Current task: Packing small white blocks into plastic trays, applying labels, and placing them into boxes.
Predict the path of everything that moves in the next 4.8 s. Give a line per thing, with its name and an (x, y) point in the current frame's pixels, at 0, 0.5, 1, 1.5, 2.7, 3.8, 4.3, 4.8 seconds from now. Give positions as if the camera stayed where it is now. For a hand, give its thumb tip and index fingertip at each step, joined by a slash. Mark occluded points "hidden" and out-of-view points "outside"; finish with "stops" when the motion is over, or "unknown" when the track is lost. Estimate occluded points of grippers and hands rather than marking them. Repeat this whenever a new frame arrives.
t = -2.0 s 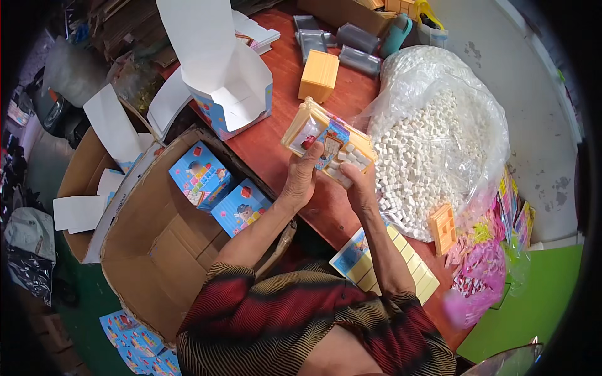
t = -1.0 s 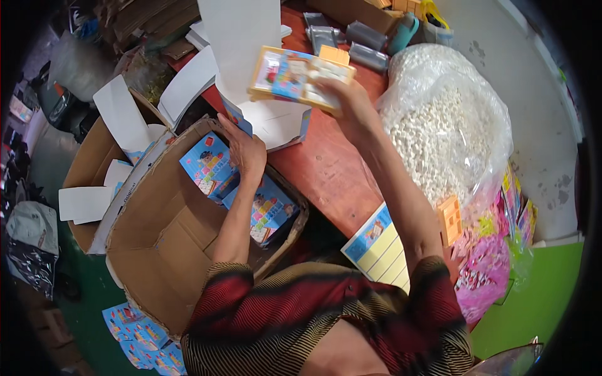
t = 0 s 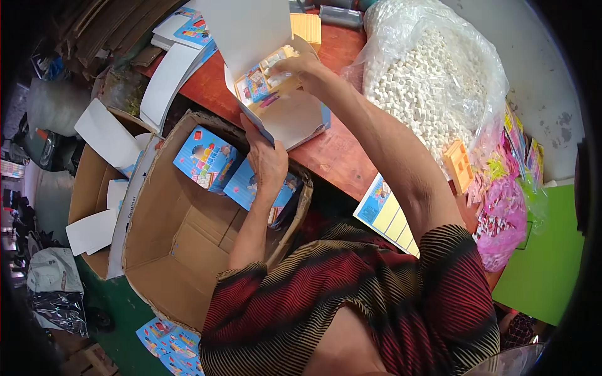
stack of labeled orange trays: (267, 79) (274, 83) (266, 89) (263, 93) (259, 77) (249, 71) stops
blue display box with open white lid: (280, 103) (286, 100) (281, 99) (279, 97) (264, 85) (268, 80) stops
left hand: (277, 135)/(243, 116) (283, 137)/(247, 114) (280, 134)/(244, 116) (285, 132)/(246, 116) (264, 113)/(222, 111) (357, 153)/(342, 123) (416, 190)/(418, 179) (442, 166)/(441, 158)
right hand: (273, 72)/(278, 49) (276, 79)/(279, 74) (267, 92)/(288, 81) (277, 81)/(290, 59) (240, 105)/(237, 95) (453, 182)/(452, 182) (452, 180)/(451, 182) (432, 186)/(434, 185)

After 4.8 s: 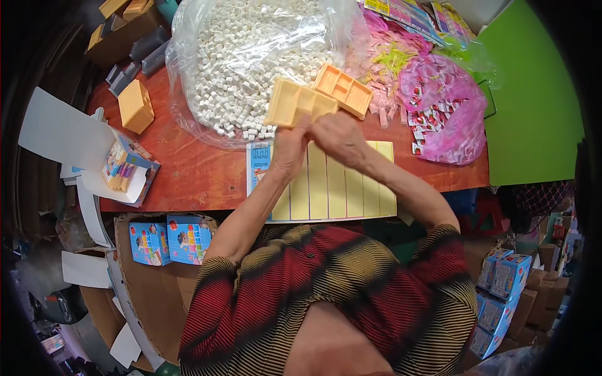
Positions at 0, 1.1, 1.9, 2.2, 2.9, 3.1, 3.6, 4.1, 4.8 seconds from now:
orange plastic compartment tray: (301, 105) (240, 103) (253, 96) (249, 97) (249, 116) (256, 118) (271, 123) (271, 126) (273, 130)
handful of small white blocks: hidden (277, 82) (270, 91) (267, 92) (259, 120) (263, 123) (275, 131) (276, 134) (279, 140)
left hand: (307, 113)/(307, 103) (242, 103)/(235, 100) (256, 96)/(258, 87) (251, 94)/(254, 86) (246, 112)/(247, 101) (247, 108)/(252, 102) (259, 112)/(267, 108) (259, 116)/(268, 112) (262, 120)/(271, 116)
right hand: (318, 137)/(318, 134) (277, 92)/(276, 82) (276, 88)/(269, 75) (285, 75)/(279, 63) (326, 161)/(325, 146) (401, 113)/(402, 110) (412, 125)/(417, 128) (392, 110)/(399, 108) (397, 102)/(402, 101)

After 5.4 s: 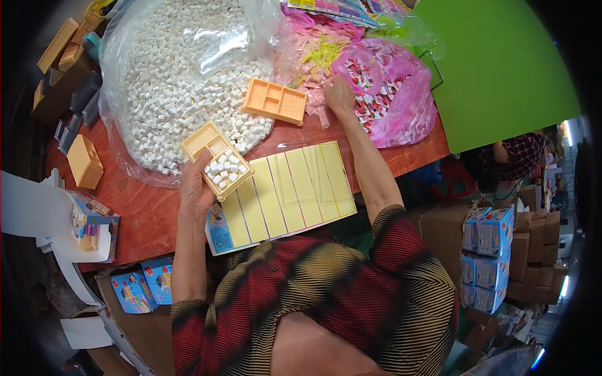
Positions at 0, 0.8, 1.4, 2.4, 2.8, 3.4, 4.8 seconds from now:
orange plastic compartment tray: (217, 160) (226, 160) (234, 162) (160, 193) (175, 189) (195, 167) (171, 207)
small red and white sachet: hidden (333, 81) (219, 136) (140, 176) (156, 172) (173, 151) (153, 193)
handful of small white blocks: (226, 169) (233, 171) (242, 176) (167, 199) (183, 198) (205, 172) (182, 218)
clear plastic tray lid: hidden hidden hidden hidden (213, 156) (193, 162) (171, 207)
left hand: (209, 150)/(216, 142) (219, 151)/(224, 141) (234, 155)/(232, 138) (150, 188)/(153, 172) (161, 185)/(166, 170) (167, 162)/(186, 146) (161, 208)/(160, 194)
right hand: (330, 86)/(335, 84) (329, 84)/(327, 81) (231, 141)/(215, 134) (221, 165)/(211, 158) (226, 134)/(221, 132) (214, 145)/(221, 152) (221, 182)/(215, 176)

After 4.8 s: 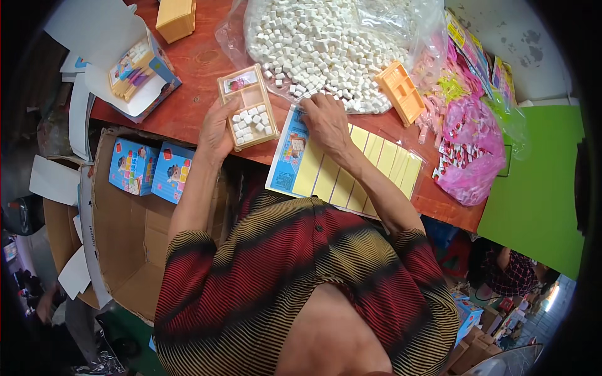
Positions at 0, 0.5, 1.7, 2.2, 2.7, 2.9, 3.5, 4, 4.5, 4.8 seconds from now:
orange plastic compartment tray: (247, 107) (252, 115) (250, 114) (256, 109) (284, 113) (286, 121) (292, 109) (310, 119) (309, 113) (312, 114)
blue printed label strip: (292, 150) (291, 141) (286, 166) (290, 161) (287, 183) (285, 183) (360, 138) (313, 107) (306, 107) (305, 111)
small red and white sachet: (240, 82) (246, 89) (241, 89) (249, 82) (276, 83) (282, 95) (290, 92) (301, 88) (298, 86) (304, 88)
handful of small white blocks: (251, 124) (255, 132) (254, 131) (259, 126) (283, 130) (288, 135) (302, 137) (315, 138) stops
clear plastic tray lid: (247, 107) (252, 115) (250, 114) (256, 109) (284, 113) (286, 121) (293, 107) (310, 119) (309, 113) (312, 114)
left hand: (239, 100)/(244, 88) (245, 107)/(250, 94) (240, 107)/(246, 94) (246, 102)/(250, 90) (271, 103)/(280, 93) (280, 112)/(285, 99) (292, 111)/(301, 99) (301, 113)/(305, 103) (297, 106)/(306, 98) (296, 106)/(306, 99)
right hand: (307, 119)/(307, 110) (303, 121)/(305, 102) (302, 132)/(296, 118) (305, 127)/(304, 121) (291, 176)/(293, 167) (295, 188)/(294, 179) (413, 113)/(424, 94) (349, 90)/(353, 81) (343, 96)/(343, 90) (332, 103)/(323, 104)

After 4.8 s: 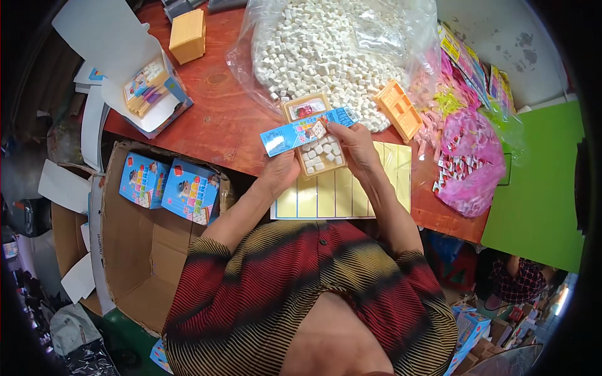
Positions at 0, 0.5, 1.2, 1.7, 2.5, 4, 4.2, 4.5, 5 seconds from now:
orange plastic compartment tray: (314, 134) (326, 121) (303, 118) (282, 126) (228, 129) stops
blue printed label strip: (307, 131) (322, 116) (306, 116) (283, 126) (230, 123) stops
small red and white sachet: (307, 110) (325, 94) (300, 98) (281, 111) (232, 108) stops
handful of small white blocks: (320, 153) (326, 141) (305, 139) (288, 148) (231, 142) (217, 112) stops
clear plastic tray lid: (314, 134) (326, 121) (303, 118) (282, 126) (228, 129) stops
clear plastic tray lid: (405, 175) (405, 175) (405, 175) (405, 175) (405, 173) (382, 90) (384, 34) (371, 37) (375, 43)
left hand: (300, 127)/(309, 121) (299, 127)/(288, 117) (296, 121)/(301, 115) (281, 129)/(280, 107) (221, 120)/(212, 101) (349, 99)/(347, 92) (339, 112)/(337, 107) (339, 117)/(338, 112) (339, 136)/(338, 129)
right hand: (333, 123)/(325, 125) (343, 117)/(336, 116) (332, 128)/(341, 109) (293, 134)/(288, 129) (404, 182)/(404, 161) (388, 90)/(381, 92) (373, 32)/(369, 36) (382, 30)/(385, 32) (399, 128)/(402, 131)

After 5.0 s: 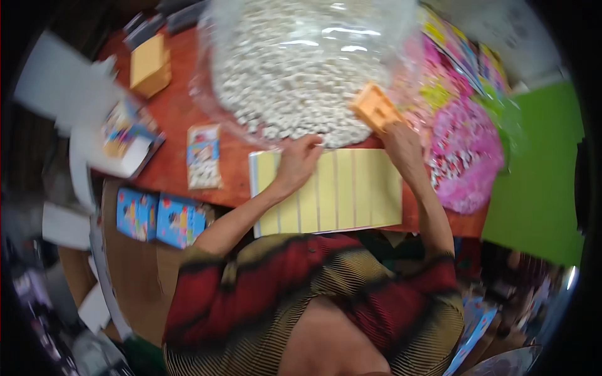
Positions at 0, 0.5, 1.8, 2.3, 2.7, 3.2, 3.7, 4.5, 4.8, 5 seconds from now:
orange plastic compartment tray: (204, 157) (201, 152) (189, 130) stops
orange plastic compartment tray: (378, 110) (382, 111) (240, 89) (258, 74) (273, 65) (282, 63) (278, 66) (292, 82) (294, 87) (295, 88)
blue printed label strip: (203, 151) (200, 147) (187, 124) stops
small red and white sachet: (203, 135) (200, 132) (183, 111) stops
handful of small white blocks: hidden hidden hidden (305, 52) (298, 66) (302, 65) (293, 66) (300, 85) (302, 91) (304, 93)
clear plastic tray lid: (204, 157) (201, 152) (189, 130) stops
left hand: (319, 150)/(319, 142) (234, 147)/(220, 133) (247, 86)/(242, 77) (258, 69)/(257, 66) (265, 63)/(277, 57) (268, 61)/(288, 51) (262, 63)/(281, 55) (270, 74)/(286, 68) (271, 78)/(288, 72) (274, 79)/(291, 74)
right hand: (385, 131)/(389, 134) (392, 135)/(393, 137) (301, 78)/(293, 60) (295, 62)/(299, 54) (300, 55)/(299, 42) (314, 45)/(309, 37) (329, 65)/(329, 54) (444, 166)/(444, 160) (437, 163)/(437, 164) (417, 152)/(422, 151)

